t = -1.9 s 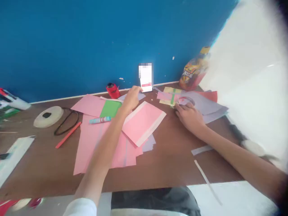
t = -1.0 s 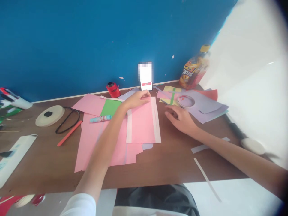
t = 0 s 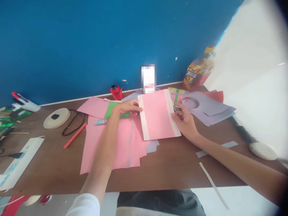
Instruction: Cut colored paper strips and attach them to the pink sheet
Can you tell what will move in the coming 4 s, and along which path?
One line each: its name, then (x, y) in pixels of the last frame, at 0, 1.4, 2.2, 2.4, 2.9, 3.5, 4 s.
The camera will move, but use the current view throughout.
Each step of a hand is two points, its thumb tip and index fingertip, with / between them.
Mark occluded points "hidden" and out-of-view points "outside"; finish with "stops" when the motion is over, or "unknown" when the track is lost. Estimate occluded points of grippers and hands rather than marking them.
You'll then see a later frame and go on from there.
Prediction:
pink sheet with white edge strips: (158, 115) (164, 138) stops
left hand: (143, 112)/(141, 113) (147, 114)/(145, 113) (149, 118)/(146, 114) (148, 118)/(147, 113) (149, 118)/(145, 112) stops
right hand: (173, 114)/(173, 105) (156, 113)/(149, 112) (154, 114)/(145, 106) (154, 112)/(143, 107) (152, 112)/(146, 110) stops

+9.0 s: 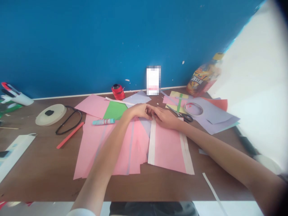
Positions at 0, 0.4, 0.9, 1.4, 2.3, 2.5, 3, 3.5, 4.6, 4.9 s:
right hand: (157, 117)/(148, 106) (157, 117)/(148, 107) (157, 117)/(148, 106) (157, 116)/(148, 106) (157, 117)/(149, 105) (157, 116)/(149, 105) (157, 117)/(148, 104) (158, 115)/(149, 105) (165, 111)/(159, 101) (163, 112)/(157, 103)

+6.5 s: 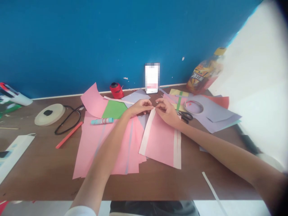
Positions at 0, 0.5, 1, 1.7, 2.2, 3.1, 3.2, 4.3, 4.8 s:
pink sheet with white edge strips: (162, 138) (175, 136) (177, 123) (183, 114) stops
left hand: (155, 108)/(152, 108) (152, 113)/(153, 113) (152, 109)/(150, 111) (153, 111)/(154, 113) stops
right hand: (157, 109)/(156, 103) (157, 111)/(151, 111) (161, 106)/(153, 105) (156, 111)/(153, 103) (155, 112)/(153, 103) (156, 113)/(153, 104) (156, 113)/(152, 104) (155, 113)/(152, 105) (155, 113)/(151, 107)

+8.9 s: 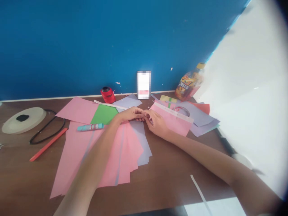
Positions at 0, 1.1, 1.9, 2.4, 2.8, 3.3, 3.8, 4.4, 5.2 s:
right hand: (147, 118)/(143, 115) (147, 118)/(145, 109) (147, 117)/(145, 110) (147, 117)/(145, 110) (147, 117)/(145, 110) (147, 118)/(144, 111) (147, 118)/(144, 111) (148, 116)/(145, 108) (148, 117)/(144, 108)

